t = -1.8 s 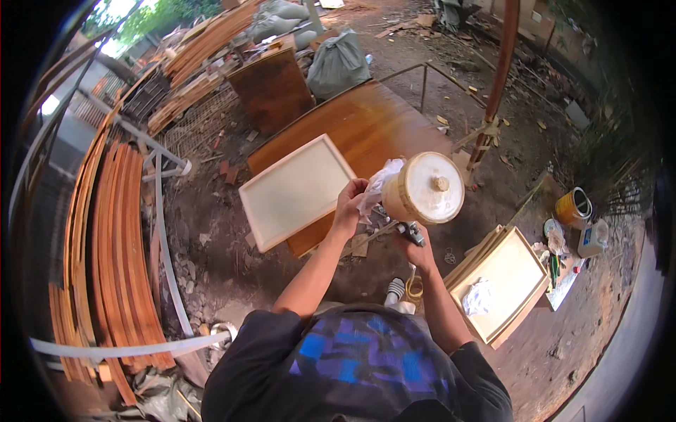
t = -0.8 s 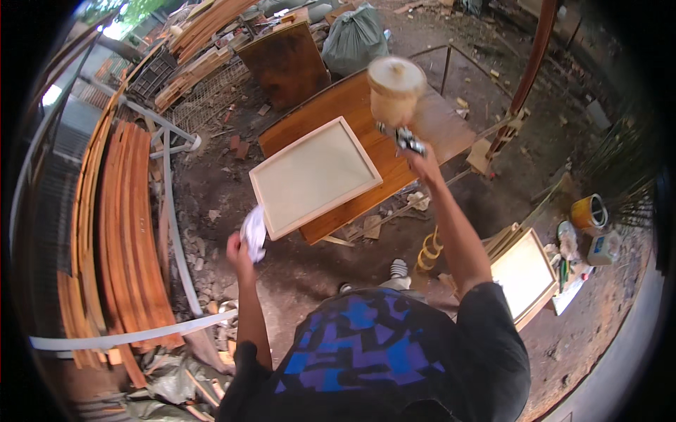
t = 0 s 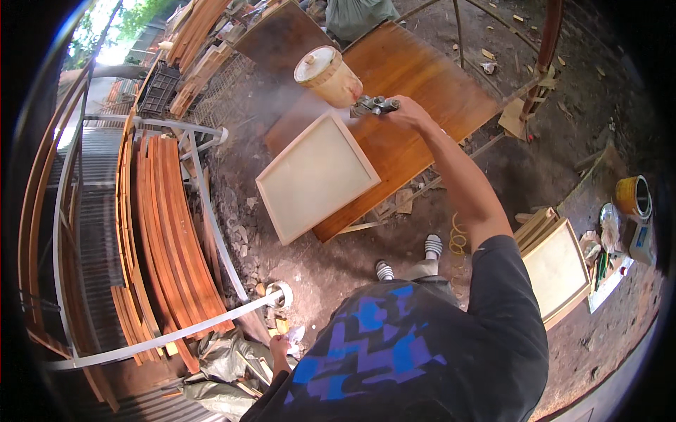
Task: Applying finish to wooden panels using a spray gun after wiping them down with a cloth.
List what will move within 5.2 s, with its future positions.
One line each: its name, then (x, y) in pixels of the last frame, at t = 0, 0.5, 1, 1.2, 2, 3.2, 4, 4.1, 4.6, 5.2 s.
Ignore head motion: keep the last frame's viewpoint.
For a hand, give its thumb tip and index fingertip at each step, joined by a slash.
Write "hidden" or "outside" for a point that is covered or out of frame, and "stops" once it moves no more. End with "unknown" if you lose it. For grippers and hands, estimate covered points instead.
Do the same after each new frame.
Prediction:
spray gun with plastic cup: (349, 93) (381, 142) (403, 165) (399, 173) (285, 253) (241, 230) (217, 210) (222, 209) (247, 268) (225, 192)
stained white cloth: (295, 338) (291, 312) (298, 301) (297, 301) (276, 319) (246, 219) (225, 214) (230, 207) (226, 187) (240, 155)
left hand: (286, 339)/(285, 336) (283, 311)/(281, 311) (288, 302)/(287, 300) (287, 302)/(285, 300) (270, 319)/(269, 318) (241, 219)/(247, 215) (222, 203)/(229, 203) (229, 196)/(233, 196) (224, 183)/(224, 183) (238, 153)/(240, 153)
right hand: (380, 116)/(383, 113) (416, 170)/(415, 164) (409, 211)/(417, 201) (393, 218)/(407, 206) (290, 279)/(295, 280) (240, 254)/(246, 249) (216, 229)/(222, 227) (220, 231)/(227, 228) (244, 255)/(248, 258) (222, 194)/(228, 196)

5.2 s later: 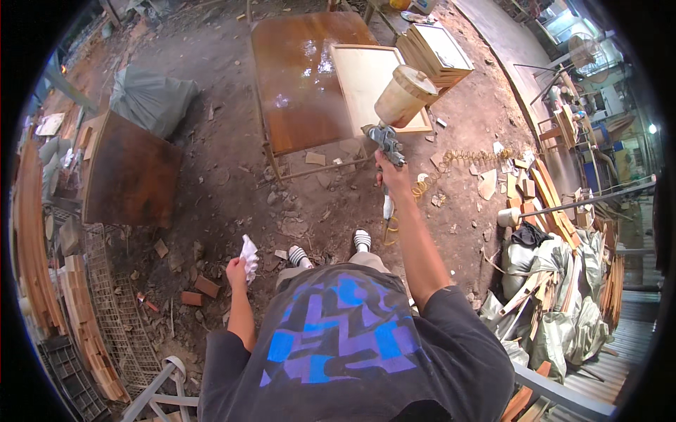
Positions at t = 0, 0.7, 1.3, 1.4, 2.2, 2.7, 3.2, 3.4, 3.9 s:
spray gun with plastic cup: (391, 118) (277, 157) (320, 42) (329, 30) (346, 75) (382, 151) (412, 182) (435, 162) (444, 65)
stained white cloth: (248, 257) (279, 178) (206, 139) (191, 152) (181, 168) (245, 158) (383, 179) (389, 152) (401, 82)
left hand: (242, 259)/(243, 260) (272, 158)/(278, 158) (202, 139)/(204, 140) (187, 150)/(190, 152) (179, 164)/(181, 167) (237, 159)/(246, 160) (389, 168)/(392, 167) (413, 151)/(415, 154) (398, 88)/(399, 87)
right hand: (377, 152)/(377, 156) (299, 185)/(303, 176) (297, 62)/(298, 70) (306, 44)/(305, 54) (320, 88)/(319, 96) (349, 161)/(344, 168) (402, 206)/(404, 203) (430, 191)/(431, 183) (456, 92)/(456, 93)

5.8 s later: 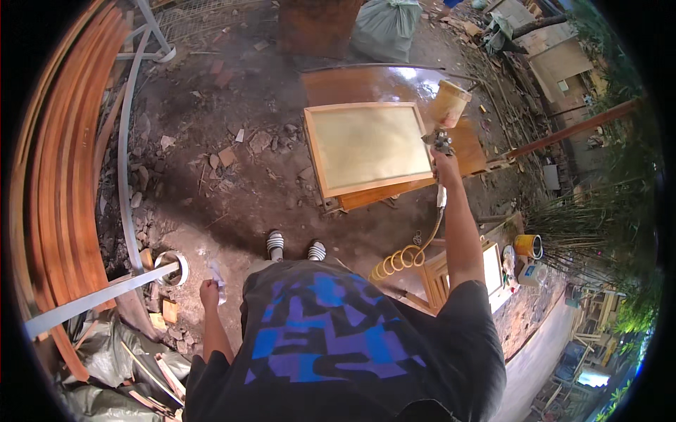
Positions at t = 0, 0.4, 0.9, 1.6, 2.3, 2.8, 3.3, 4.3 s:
spray gun with plastic cup: (441, 127) (448, 144) (361, 161) (493, 178) (478, 134) (479, 145) (472, 136) (472, 136)
stained white cloth: (218, 283) (224, 283) (225, 260) (349, 220) (459, 136) (458, 145) stops
framed wooden panel: (369, 147) (369, 147) (369, 147) (369, 147) (369, 147) (369, 147) (357, 138) (98, 124)
left hand: (213, 279)/(216, 281) (221, 279)/(222, 281) (219, 265)/(221, 267) (361, 221)/(364, 221) (471, 152)/(467, 143) (381, 241)/(377, 241) (272, 152)/(282, 165) unknown
right hand: (430, 148)/(432, 156) (438, 166)/(439, 174) (361, 194)/(363, 199) (479, 194)/(479, 198) (476, 157)/(485, 155) (475, 162)/(485, 159) (429, 128)/(410, 136) (184, 60)/(152, 72)

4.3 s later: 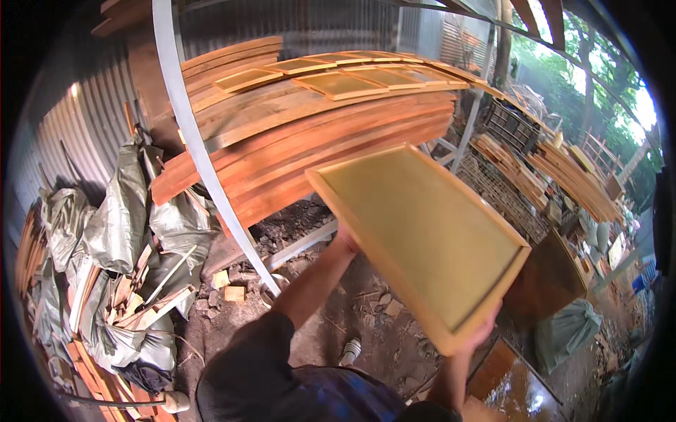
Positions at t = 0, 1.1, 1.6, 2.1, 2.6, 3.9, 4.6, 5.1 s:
framed wooden panel: (423, 237) (288, 99) (281, 92) (275, 84) (271, 91) hidden hidden hidden
right hand: (499, 304)/(483, 281) (315, 93)/(305, 89) (307, 84)/(293, 78) (302, 77)/(286, 72) (318, 101)/(296, 98) (396, 395)/(396, 391) outside outside

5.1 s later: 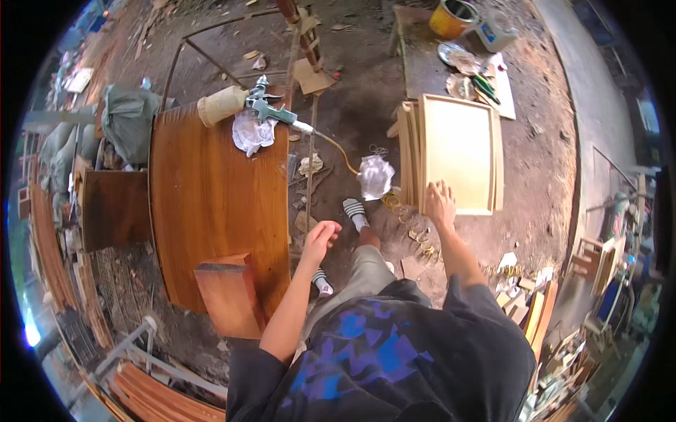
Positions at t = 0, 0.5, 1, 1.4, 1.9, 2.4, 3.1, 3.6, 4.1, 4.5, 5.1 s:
framed wooden panel: (458, 154) (458, 154) (458, 154) (458, 154) (458, 154) (461, 159) (490, 160) (523, 188) (509, 193) (484, 151) (484, 109)
white wiping cloth: (375, 177) (365, 190) (360, 197) (362, 196) (403, 241) (497, 232) (502, 215) (613, 125) (601, 147) (489, 246) (606, 260)
left hand: (335, 233)/(337, 232) (350, 243)/(351, 245) (333, 248)/(335, 249) (326, 246)/(330, 247) (401, 202)/(393, 196) (420, 189)/(416, 189) (459, 174)/(449, 177) (476, 256)/(461, 241) (450, 283)/(436, 270) (430, 257)/(423, 244) (321, 273)/(337, 201)
right hand: (431, 195)/(435, 181) (372, 207)/(382, 204) (361, 206)/(366, 204) (360, 206)/(362, 205) (416, 249)/(417, 245) (497, 231)/(496, 229) (489, 219)/(488, 204) (578, 121)/(588, 111) (541, 138)/(561, 123) (462, 226)/(473, 210) (571, 221)/(580, 200)

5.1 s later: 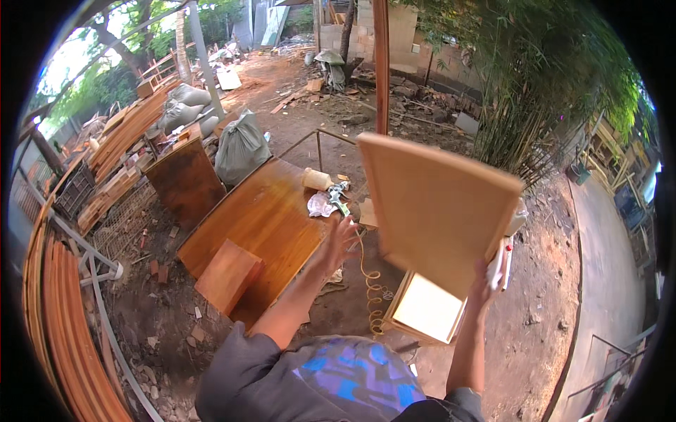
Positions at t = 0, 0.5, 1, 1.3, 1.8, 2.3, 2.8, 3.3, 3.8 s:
framed wooden panel: (435, 211) (400, 250) (389, 275) (387, 270) (413, 268) (426, 263) (347, 281) (247, 295) (222, 283)
white wiping cloth: (495, 264) (380, 288) (455, 220) (471, 242) (454, 280) (481, 256) (446, 284) (445, 285) (417, 297)
left hand: (328, 221)/(348, 220) (352, 230)/(371, 232) (344, 273)/(349, 258) (339, 288)/(344, 277) (375, 285)/(378, 268) (393, 265)/(392, 251) (286, 298)/(286, 282) (190, 337)/(199, 325) (174, 302)/(184, 298)
right hand: (473, 258)/(480, 245) (362, 304)/(363, 268) (418, 228)/(415, 217) (417, 221)/(410, 214) (438, 272)/(444, 268) (402, 252)/(416, 226) (448, 288)/(454, 272) (450, 290)/(449, 278) (295, 250)/(295, 248)

